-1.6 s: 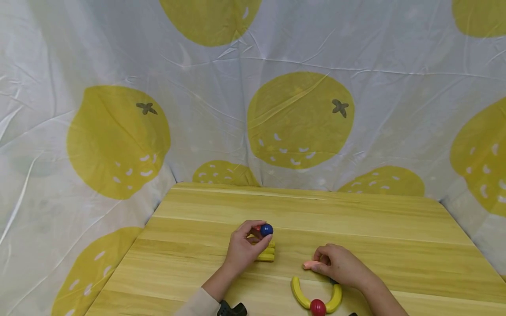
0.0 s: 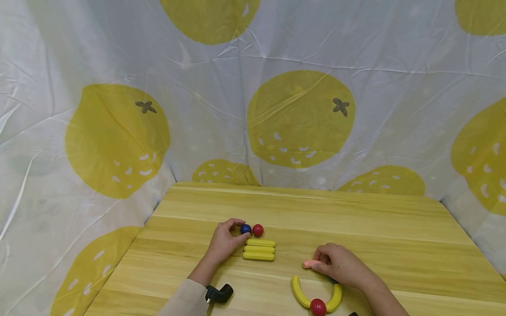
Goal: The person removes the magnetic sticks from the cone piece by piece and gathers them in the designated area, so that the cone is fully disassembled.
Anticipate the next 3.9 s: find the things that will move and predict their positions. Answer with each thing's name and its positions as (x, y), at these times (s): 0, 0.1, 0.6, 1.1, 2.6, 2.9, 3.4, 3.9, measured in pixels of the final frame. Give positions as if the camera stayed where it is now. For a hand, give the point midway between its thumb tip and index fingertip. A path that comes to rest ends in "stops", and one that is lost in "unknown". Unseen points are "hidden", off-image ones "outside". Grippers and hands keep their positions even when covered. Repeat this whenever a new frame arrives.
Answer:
pink curved magnetic stick: (316, 264) (316, 264) (316, 264) (317, 263) (326, 257) (324, 260) (317, 274) (315, 273)
yellow curved magnetic stick: (298, 294) (298, 294) (298, 294) (295, 288) (295, 248) (306, 237) (311, 244) (308, 246)
red magnetic ball: (318, 307) (318, 307) (318, 307) (312, 304) (293, 264) (292, 244) stops
yellow curved magnetic stick: (336, 298) (336, 298) (336, 298) (331, 300) (307, 281) (296, 265) (288, 260) (288, 264)
blue magnetic ball: hidden hidden hidden (334, 281) (327, 276) (313, 273) (298, 277) (300, 280)
left hand: (242, 231) (242, 231) (242, 230) (241, 226) (293, 280) (294, 275) (298, 280) (299, 283)
right hand: (306, 267) (306, 267) (306, 267) (309, 266) (315, 251) (315, 255) (310, 272) (307, 266)

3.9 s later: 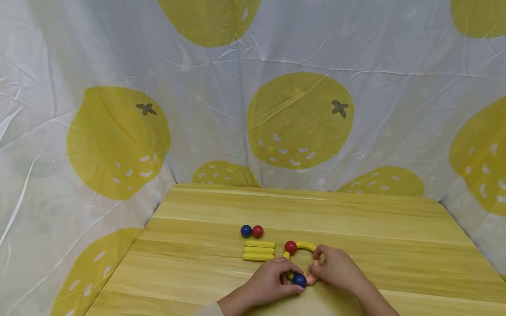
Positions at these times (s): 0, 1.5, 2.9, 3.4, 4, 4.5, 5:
pink curved magnetic stick: (315, 274) (348, 243) (352, 245) stops
yellow curved magnetic stick: (308, 247) (311, 249) (315, 261) (311, 267) (311, 268) (322, 256) (354, 243)
red magnetic ball: (291, 248) (292, 251) (299, 261) (294, 272) stops
yellow curved magnetic stick: (288, 265) (289, 271) (291, 282) (291, 298) stops
blue magnetic ball: (300, 281) (301, 286) (300, 301) (305, 313) stops
right hand: (307, 267) (337, 236) (305, 264) (300, 271) (300, 271) (313, 260) (345, 240)

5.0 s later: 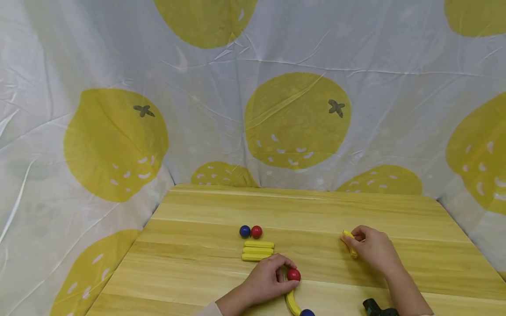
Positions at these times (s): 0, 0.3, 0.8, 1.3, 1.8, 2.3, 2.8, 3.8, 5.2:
red magnetic ball: (293, 276) (294, 275) (294, 276) (294, 277) (292, 272) (290, 271) (290, 268) (285, 261) (232, 230)
yellow curved magnetic stick: (291, 300) (291, 300) (290, 300) (291, 301) (300, 296) (302, 287) (304, 283) (305, 274) (309, 273)
blue magnetic ball: (308, 313) (307, 313) (307, 313) (307, 313) (322, 301) (318, 277) (320, 274) hidden (325, 283)
left hand: (292, 279) (292, 279) (293, 279) (294, 277) (292, 273) (289, 272) (289, 269) (286, 263) (230, 231)
right hand: (343, 239) (350, 240) (352, 240) (353, 238) (324, 245) (300, 285) (301, 286) (298, 274) (296, 267)

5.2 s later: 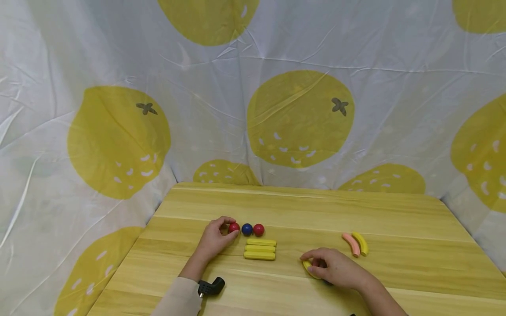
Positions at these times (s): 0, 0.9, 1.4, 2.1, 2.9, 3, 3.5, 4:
yellow curved magnetic stick: (311, 271) (313, 264) (314, 264) (310, 271) (313, 266) (318, 260) (354, 237) (370, 237)
blue magnetic ball: (327, 282) (320, 283) (312, 282) (293, 280) (287, 276) (285, 271) (253, 231) (217, 218)
left hand: (232, 229) (231, 226) (231, 216) (289, 268) (288, 280) (287, 275) (254, 234) (215, 218)
right hand: (298, 265) (308, 263) (306, 269) (300, 277) (306, 273) (310, 267) (344, 238) (366, 238)

